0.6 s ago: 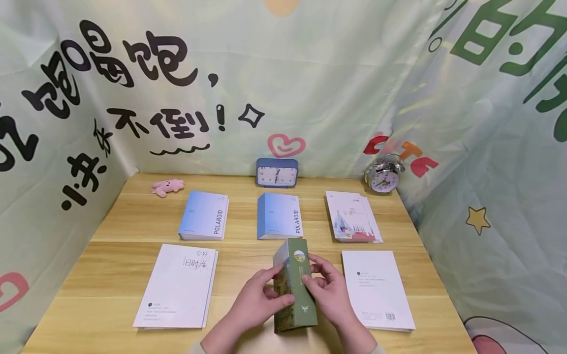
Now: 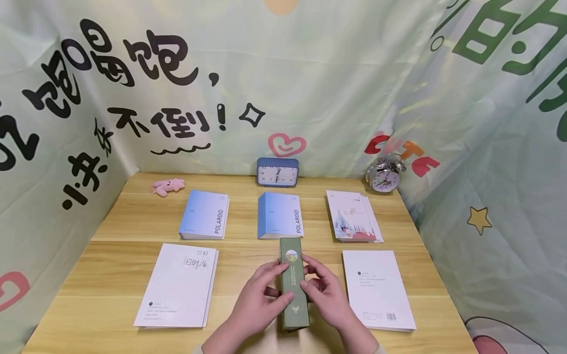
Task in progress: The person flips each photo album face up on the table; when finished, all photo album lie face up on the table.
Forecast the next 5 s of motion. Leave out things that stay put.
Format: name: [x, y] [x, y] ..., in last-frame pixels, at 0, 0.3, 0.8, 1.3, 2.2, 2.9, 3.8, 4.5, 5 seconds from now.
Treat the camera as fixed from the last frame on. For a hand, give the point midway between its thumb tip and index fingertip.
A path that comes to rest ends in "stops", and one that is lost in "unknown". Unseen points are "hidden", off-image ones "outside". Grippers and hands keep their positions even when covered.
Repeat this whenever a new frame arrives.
green photo album with landscape painting cover: [293, 285] [293, 285] [288, 284] [285, 284] [282, 289] stops
left hand: [297, 280] [295, 280] [287, 279] [283, 280] [279, 291] [274, 279] [356, 279] [375, 293] [380, 296]
right hand: [306, 270] [308, 268] [302, 278] [303, 283] [306, 290] [308, 289] [410, 267] [405, 276] [408, 275]

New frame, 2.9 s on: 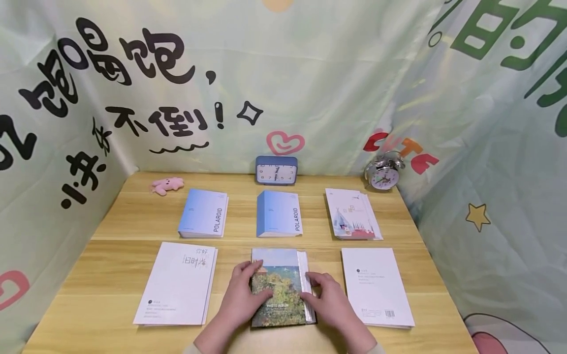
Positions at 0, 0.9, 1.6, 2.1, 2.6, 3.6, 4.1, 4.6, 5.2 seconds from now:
left hand: [273, 277] [355, 277] [374, 290] [379, 294] [377, 294] [392, 278] [391, 280] [387, 278] [383, 276]
right hand: [307, 286] [409, 265] [404, 274] [407, 272] [409, 269] [399, 267] [396, 268] [391, 278] [394, 278]

